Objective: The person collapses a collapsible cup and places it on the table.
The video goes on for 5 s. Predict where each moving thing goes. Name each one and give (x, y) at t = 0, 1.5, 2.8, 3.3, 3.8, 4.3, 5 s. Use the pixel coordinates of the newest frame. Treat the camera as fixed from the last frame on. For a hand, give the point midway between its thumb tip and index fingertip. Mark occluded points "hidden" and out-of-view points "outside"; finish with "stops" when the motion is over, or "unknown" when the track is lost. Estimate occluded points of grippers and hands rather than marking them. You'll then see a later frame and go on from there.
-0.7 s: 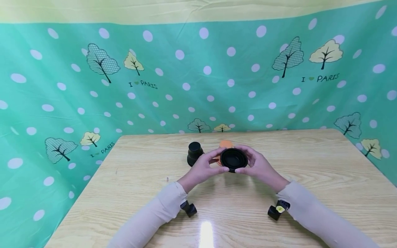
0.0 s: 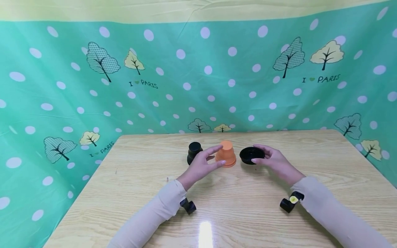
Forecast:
black collapsed cup: (252, 155) (261, 156) (264, 156) (263, 157) (267, 157) stops
left hand: (223, 154) (222, 149) (225, 145) (225, 145) (221, 147) (218, 149) (222, 155)
right hand: (253, 153) (260, 156) (260, 157) (259, 155) (256, 152) (245, 152) (233, 153)

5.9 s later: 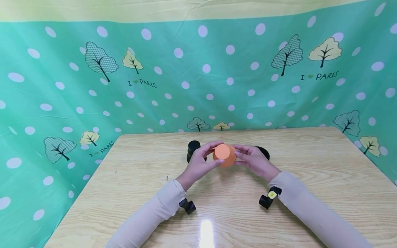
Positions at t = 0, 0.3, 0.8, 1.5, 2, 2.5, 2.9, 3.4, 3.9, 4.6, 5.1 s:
orange collapsible cup: (224, 155) (226, 153) (227, 159) (226, 165) (228, 165) (227, 164) (228, 163) (228, 156) (231, 148) (229, 148) (227, 159)
left hand: (222, 152) (221, 150) (219, 147) (222, 157) (222, 156) (221, 155) (220, 156) (220, 147) (219, 142) (220, 142) (221, 148)

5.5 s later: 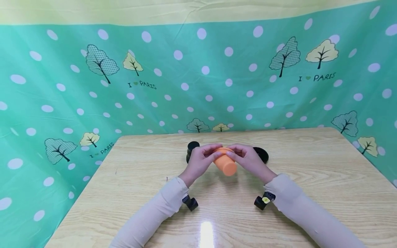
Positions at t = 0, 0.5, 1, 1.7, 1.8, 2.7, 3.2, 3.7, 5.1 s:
orange collapsible cup: (226, 161) (226, 159) (227, 154) (224, 158) (224, 160) (224, 159) (227, 151) stops
right hand: (223, 152) (227, 149) (230, 146) (227, 149) (225, 151) (226, 151) (233, 144) (232, 145) (230, 145)

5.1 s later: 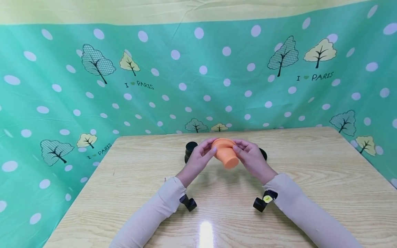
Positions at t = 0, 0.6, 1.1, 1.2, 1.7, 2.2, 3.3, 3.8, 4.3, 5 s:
left hand: (216, 143) (216, 144) (216, 145) (216, 145) (215, 146) (217, 149) (219, 155) (218, 152) (215, 145) (217, 143)
right hand: (228, 145) (230, 144) (230, 144) (230, 144) (228, 145) (222, 152) (221, 153) (221, 151) (225, 147) (226, 146)

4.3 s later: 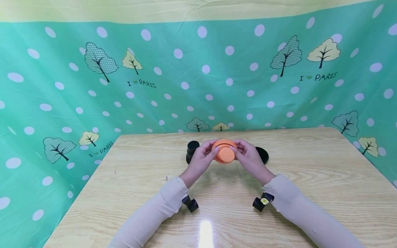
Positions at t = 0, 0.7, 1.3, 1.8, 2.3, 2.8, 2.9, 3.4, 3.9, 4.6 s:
orange collapsible cup: (225, 152) (225, 151) (222, 154) (224, 163) (223, 162) (223, 155) (223, 155) (222, 156) (222, 158) (223, 153)
left hand: (217, 145) (219, 143) (217, 144) (223, 153) (220, 148) (219, 147) (218, 147) (218, 149) (219, 148) (218, 146)
right hand: (228, 147) (228, 146) (224, 149) (219, 160) (220, 161) (222, 153) (222, 153) (221, 155) (221, 155) (225, 149)

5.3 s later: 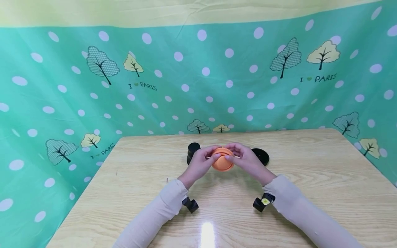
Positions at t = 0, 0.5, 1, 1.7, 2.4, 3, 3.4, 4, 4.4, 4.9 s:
left hand: (220, 151) (218, 148) (216, 144) (214, 146) (214, 146) (218, 151) (217, 152) (217, 153) stops
right hand: (222, 153) (222, 153) (226, 146) (224, 147) (223, 148) (222, 154) (221, 155) (222, 149) stops

